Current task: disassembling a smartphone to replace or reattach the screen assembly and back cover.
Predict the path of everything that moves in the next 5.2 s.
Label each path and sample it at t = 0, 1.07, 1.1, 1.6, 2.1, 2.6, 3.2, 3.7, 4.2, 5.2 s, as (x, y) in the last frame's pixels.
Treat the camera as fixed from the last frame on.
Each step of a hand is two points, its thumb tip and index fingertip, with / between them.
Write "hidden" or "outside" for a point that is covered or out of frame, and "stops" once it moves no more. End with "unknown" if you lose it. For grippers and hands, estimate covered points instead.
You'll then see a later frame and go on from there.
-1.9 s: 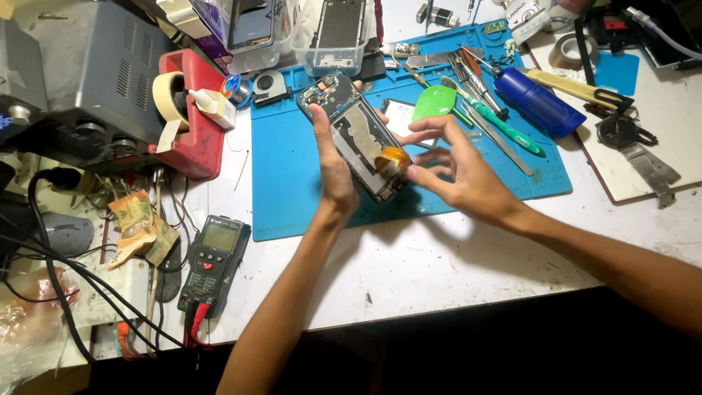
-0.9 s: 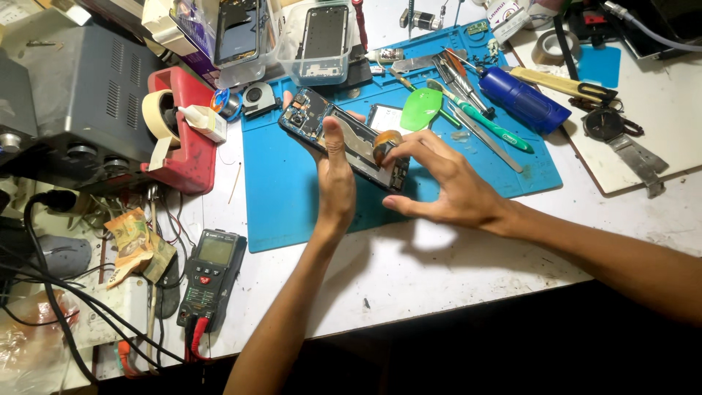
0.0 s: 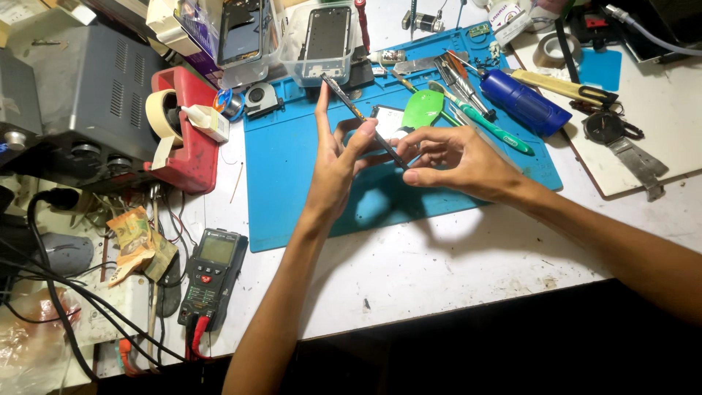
black smartphone with open back: (364, 121) (339, 136) (342, 139) (356, 147) (349, 148) (348, 147) (355, 142) (363, 145) (360, 143) (354, 148)
orange and black utility knife: (457, 68) (457, 68) (457, 68) (457, 68) (457, 68) (457, 68) hidden hidden hidden (415, 60)
silver precision screwdriver with black cap: (469, 94) (469, 94) (469, 94) (469, 94) hidden hidden hidden (409, 67) (384, 106) (384, 106)
left hand: (370, 128)/(322, 85) (319, 116)/(309, 102) (321, 118)/(311, 105) (328, 122)/(333, 110) (325, 127)/(328, 111) (325, 127)/(332, 111) (325, 122)/(334, 106) (333, 126)/(336, 109) (331, 126)/(334, 109) (340, 125)/(334, 102)
right hand: (409, 180)/(395, 154) (470, 77)/(462, 55) (476, 67)/(473, 47) (487, 89)/(473, 78) (454, 78)/(478, 76) (421, 72)/(460, 38) (431, 71)/(436, 65) (423, 77)/(422, 78) (411, 52)/(399, 49) (438, 86)/(438, 55)

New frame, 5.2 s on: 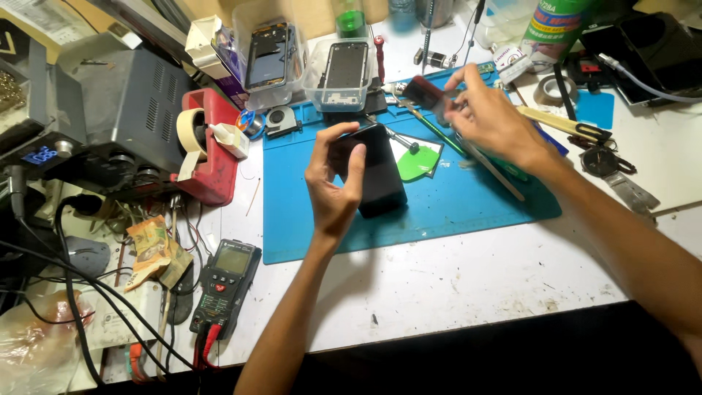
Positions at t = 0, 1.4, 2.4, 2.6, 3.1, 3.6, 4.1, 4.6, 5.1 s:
black smartphone with open back: (373, 169) (400, 181) (398, 177) (396, 174) (401, 172) (402, 175) (402, 176) (391, 183) (387, 184)
orange and black utility knife: (430, 97) (503, 167) (490, 173) (478, 190) (482, 180) (483, 175) (486, 172) (475, 165) (479, 166)
left hand: (361, 149)/(357, 128) (394, 182)/(396, 160) (403, 173)/(409, 165) (402, 178)/(408, 173) (398, 181)/(407, 177) (397, 181)/(404, 178) (397, 180)/(404, 177) (357, 168)/(364, 167) (345, 149)/(345, 144)
right hand: (447, 117)/(448, 91) (430, 162)/(431, 148) (419, 179)/(424, 168) (425, 192)/(422, 178) (427, 190)/(419, 180) (423, 192)/(420, 184) (424, 191)/(424, 185) (421, 190)/(425, 187) (416, 183)/(418, 180)

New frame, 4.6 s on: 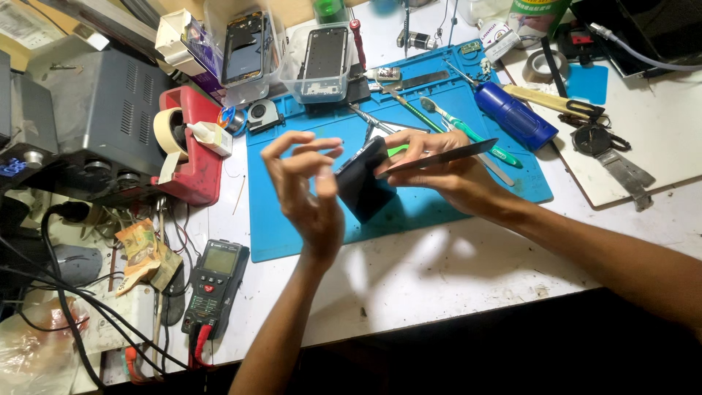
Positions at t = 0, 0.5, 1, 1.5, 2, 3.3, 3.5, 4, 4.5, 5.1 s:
orange and black utility knife: (441, 158) (445, 159) (463, 147) (470, 168) (471, 169) (464, 180) (471, 172) (466, 171) (468, 165) (473, 148)
left hand: (322, 167)/(331, 164) (310, 146)/(310, 142) (356, 151)/(360, 136) (367, 169)/(371, 147) (361, 171)/(372, 150) (347, 170)/(374, 148) (348, 166)/(374, 146) (349, 167)/(375, 151) stops
right hand: (396, 184)/(400, 182) (390, 177)/(392, 175) (400, 150)/(409, 139) (399, 164)/(402, 149) (398, 167)/(400, 150) (400, 169)/(398, 152) (398, 163)/(397, 150) (397, 158)/(394, 152) (393, 163)/(392, 157) (395, 158)/(395, 149)

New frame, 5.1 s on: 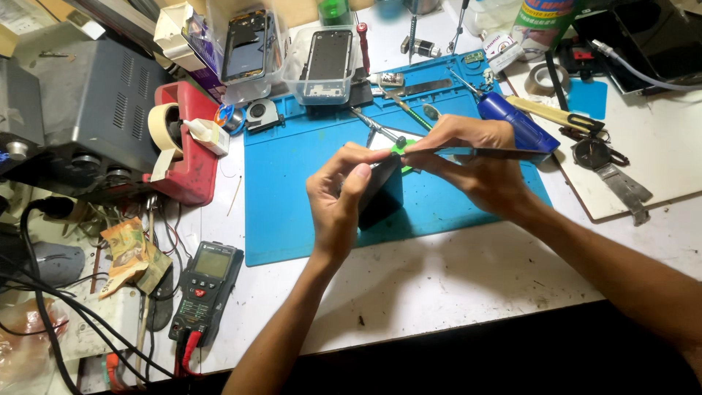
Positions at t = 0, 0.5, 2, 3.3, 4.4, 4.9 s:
orange and black utility knife: (488, 154) (484, 181) (473, 190) (452, 179) (490, 168) (490, 177)
left hand: (362, 167)/(386, 155) (363, 168)/(390, 148) (357, 161)/(387, 146) (338, 153)/(367, 134) (348, 173)/(381, 155) (357, 180)/(388, 159)
right hand: (407, 161)/(408, 152) (410, 166)/(414, 153) (400, 165)/(405, 159) (398, 186)/(393, 177) (413, 167)/(411, 152) (408, 163)/(408, 153)

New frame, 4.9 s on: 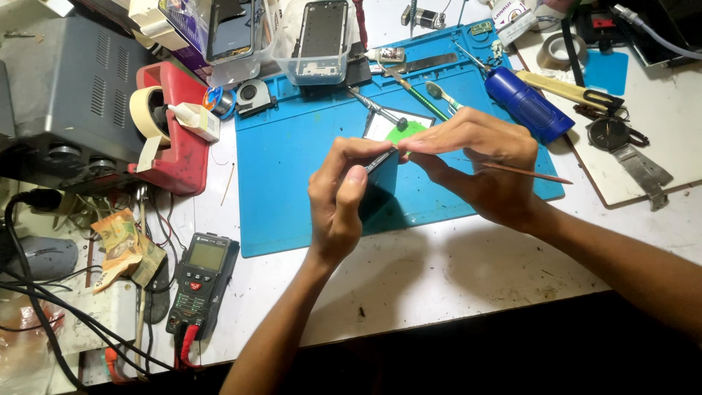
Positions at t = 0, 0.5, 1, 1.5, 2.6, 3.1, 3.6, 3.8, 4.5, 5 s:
orange and black utility knife: (499, 167) (497, 170) (485, 201) (478, 193) (492, 152) (499, 153) (496, 154) (490, 148) (489, 153) (498, 163)
left hand: (352, 172)/(386, 147) (352, 173)/(386, 148) (358, 169)/(393, 149) (352, 165)/(384, 147) (355, 165)/(389, 155) (355, 167)/(386, 161) (358, 155)/(382, 145) (374, 166)/(365, 143) (397, 163)/(375, 167) (396, 169)/(382, 172)
right hand: (408, 151)/(408, 140) (417, 160)/(403, 154) (413, 167)/(407, 155) (409, 164)/(402, 159) (401, 158)/(400, 160) (403, 172)/(399, 164) (401, 158)/(405, 149) (399, 157)/(401, 142) (400, 165)/(401, 149) (405, 182)/(405, 162)

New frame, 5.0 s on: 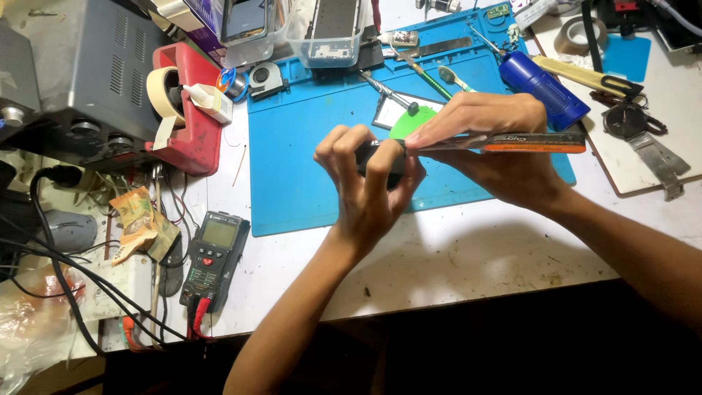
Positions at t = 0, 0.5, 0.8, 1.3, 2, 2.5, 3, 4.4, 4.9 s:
orange and black utility knife: (510, 143) (507, 156) (509, 151) (516, 144) (502, 171) (503, 172) (499, 178) (483, 181) (477, 192)
left hand: (407, 150)/(392, 152) (412, 150)/(397, 148) (407, 153)/(398, 155) (415, 161)/(402, 167) (419, 153)/(399, 141) (410, 148)/(397, 137) (409, 149)/(396, 134) (406, 166)/(395, 134) (397, 180)/(402, 134)
right hand: (415, 161)/(416, 141) (413, 159)/(414, 142) (417, 162)/(416, 147) (428, 172)/(423, 155) (424, 168)/(413, 134) (413, 153)/(429, 142) (412, 155)/(428, 148) (412, 156)/(418, 136) (411, 154)/(414, 147)

